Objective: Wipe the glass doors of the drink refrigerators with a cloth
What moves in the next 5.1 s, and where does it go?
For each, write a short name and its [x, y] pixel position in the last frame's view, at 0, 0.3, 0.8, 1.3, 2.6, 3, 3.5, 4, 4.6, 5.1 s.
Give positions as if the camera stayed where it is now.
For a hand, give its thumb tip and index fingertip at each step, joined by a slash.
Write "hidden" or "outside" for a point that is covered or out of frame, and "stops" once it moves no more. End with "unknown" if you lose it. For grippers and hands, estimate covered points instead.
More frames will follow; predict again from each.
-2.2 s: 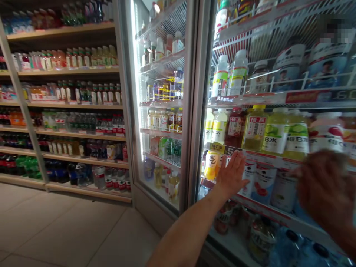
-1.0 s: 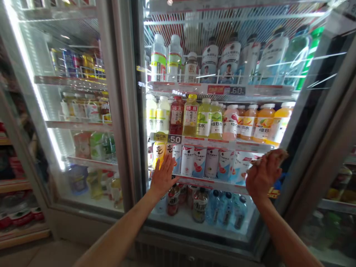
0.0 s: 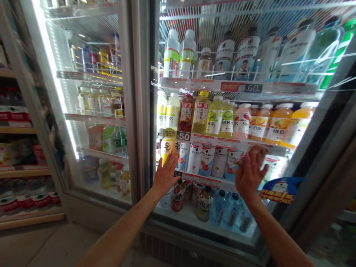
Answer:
beige cleaning cloth: [255, 155] [185, 165] [165, 135] [192, 139] [261, 142] [293, 135] [323, 124] [335, 116] [258, 112] [234, 115]
left hand: [179, 175]/[177, 158] [166, 171]/[163, 154] [152, 172]/[147, 156] [169, 166]/[165, 149] [207, 162]/[206, 142] unknown
right hand: [238, 168]/[246, 157] [190, 171]/[180, 165] [165, 157]/[157, 148] [193, 156]/[186, 147] [249, 160]/[250, 147] [270, 153]/[282, 139] [293, 140]/[310, 123] [298, 122]/[322, 104] [248, 129]/[255, 111] [274, 127]/[291, 107]

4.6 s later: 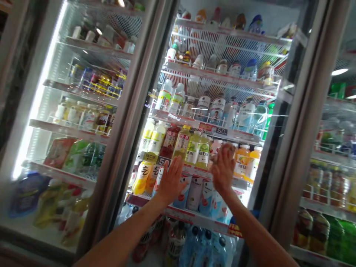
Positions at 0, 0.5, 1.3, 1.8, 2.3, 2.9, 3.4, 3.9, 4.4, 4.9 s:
beige cleaning cloth: [225, 151] [208, 150] [160, 128] [160, 124] [164, 123] [181, 133] [172, 138] [165, 142] [165, 152] [155, 153]
left hand: [189, 178]/[186, 160] [202, 163]/[210, 152] [169, 142]/[165, 129] [170, 139]/[165, 126] [173, 140]/[171, 126] [184, 151]/[185, 137] [177, 157]/[177, 143] [172, 159]/[171, 145] [169, 169]/[168, 156] [161, 169]/[159, 156]
right hand: [218, 163]/[223, 149] [236, 164]/[245, 150] [230, 166]/[237, 154] [231, 166]/[238, 154] stops

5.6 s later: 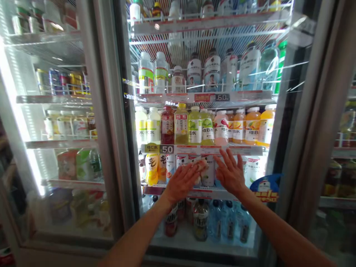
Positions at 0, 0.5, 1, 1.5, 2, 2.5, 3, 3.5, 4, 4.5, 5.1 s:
beige cleaning cloth: [199, 168] [193, 172] [165, 156] [145, 133] [211, 115] [254, 102] [251, 171] [235, 143] [228, 112] [218, 95] [219, 115]
left hand: [193, 183]/[200, 174] [189, 184]/[195, 175] [170, 174]/[169, 161] [160, 143]/[148, 131] [212, 136]/[216, 121] [251, 126]/[258, 112] [236, 182]/[251, 177] [222, 162]/[233, 153] [221, 134]/[230, 122] [217, 118]/[222, 105] [207, 131]/[216, 120]
right hand: [216, 168]/[214, 156] [217, 168]/[215, 156] [216, 168]/[215, 156] [247, 162]/[254, 147] [272, 166]/[280, 150] [297, 164]/[308, 147] [286, 176]/[291, 158] [254, 173]/[255, 156] [257, 150]/[262, 132] [244, 131]/[249, 111] [233, 118]/[234, 99]

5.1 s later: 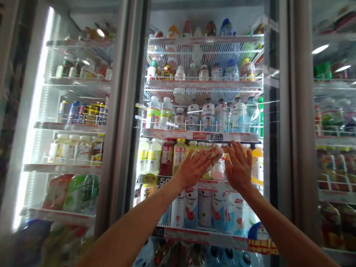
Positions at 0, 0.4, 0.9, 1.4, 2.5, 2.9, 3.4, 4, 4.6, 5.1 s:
beige cleaning cloth: [215, 154] [182, 136] [165, 133] [190, 131] [259, 142] [256, 158] [206, 125] [200, 140] [171, 125] [155, 137]
left hand: [204, 168]/[212, 158] [183, 151]/[183, 136] [169, 150]/[167, 136] [188, 148]/[191, 133] [253, 160]/[262, 151] [242, 169]/[256, 163] [206, 147]/[210, 135] [191, 154]/[197, 144] [172, 140]/[172, 127] [160, 154]/[159, 140]
right hand: [227, 159]/[226, 145] [228, 164]/[229, 150] [228, 165]/[229, 151] [229, 165]/[229, 152] [291, 160]/[299, 142] [282, 158]/[287, 141] [247, 154]/[250, 139] [231, 152]/[232, 139] stops

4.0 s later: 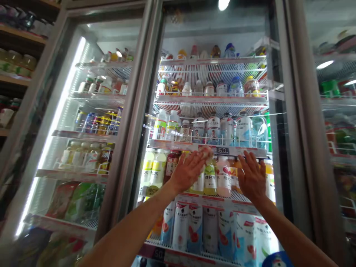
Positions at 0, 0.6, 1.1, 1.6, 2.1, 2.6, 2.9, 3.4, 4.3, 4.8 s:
beige cleaning cloth: [206, 154] [177, 137] [162, 149] [147, 157] [151, 167] [155, 171] [152, 171] [163, 168] [191, 161] [225, 186]
left hand: [196, 168]/[202, 157] [178, 152]/[179, 139] [165, 166]/[165, 152] [156, 172]/[153, 159] [156, 182]/[154, 169] [161, 189]/[158, 176] [161, 187]/[158, 174] [170, 188]/[168, 173] [196, 181]/[198, 167] [214, 204]/[223, 194]
right hand: [238, 168]/[239, 154] [239, 170]/[239, 156] [240, 171]/[239, 157] [240, 171]/[240, 157] [240, 171]/[239, 156] [238, 173]/[240, 158] [233, 183]/[235, 167] unknown

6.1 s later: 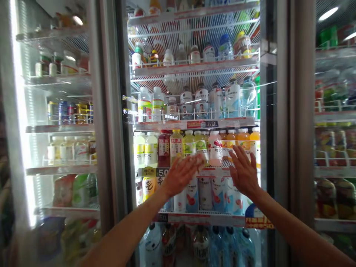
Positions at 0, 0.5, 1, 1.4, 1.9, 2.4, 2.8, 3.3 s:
beige cleaning cloth: [199, 161] [175, 173] [167, 182] [148, 176] [174, 151] [163, 121] [169, 110] [145, 98]
left hand: [191, 177]/[198, 168] [168, 186]/[174, 177] [163, 194]/[168, 183] [152, 189]/[151, 176] [169, 164]/[173, 151] [165, 138]/[165, 125] [169, 128]/[170, 115] [156, 114]/[152, 101]
right hand: [230, 166]/[230, 152] [212, 165]/[211, 151] [201, 169]/[198, 156] [202, 168]/[200, 154] [199, 160]/[196, 146] [203, 148]/[201, 134] [208, 137]/[206, 122] [213, 132]/[213, 116]

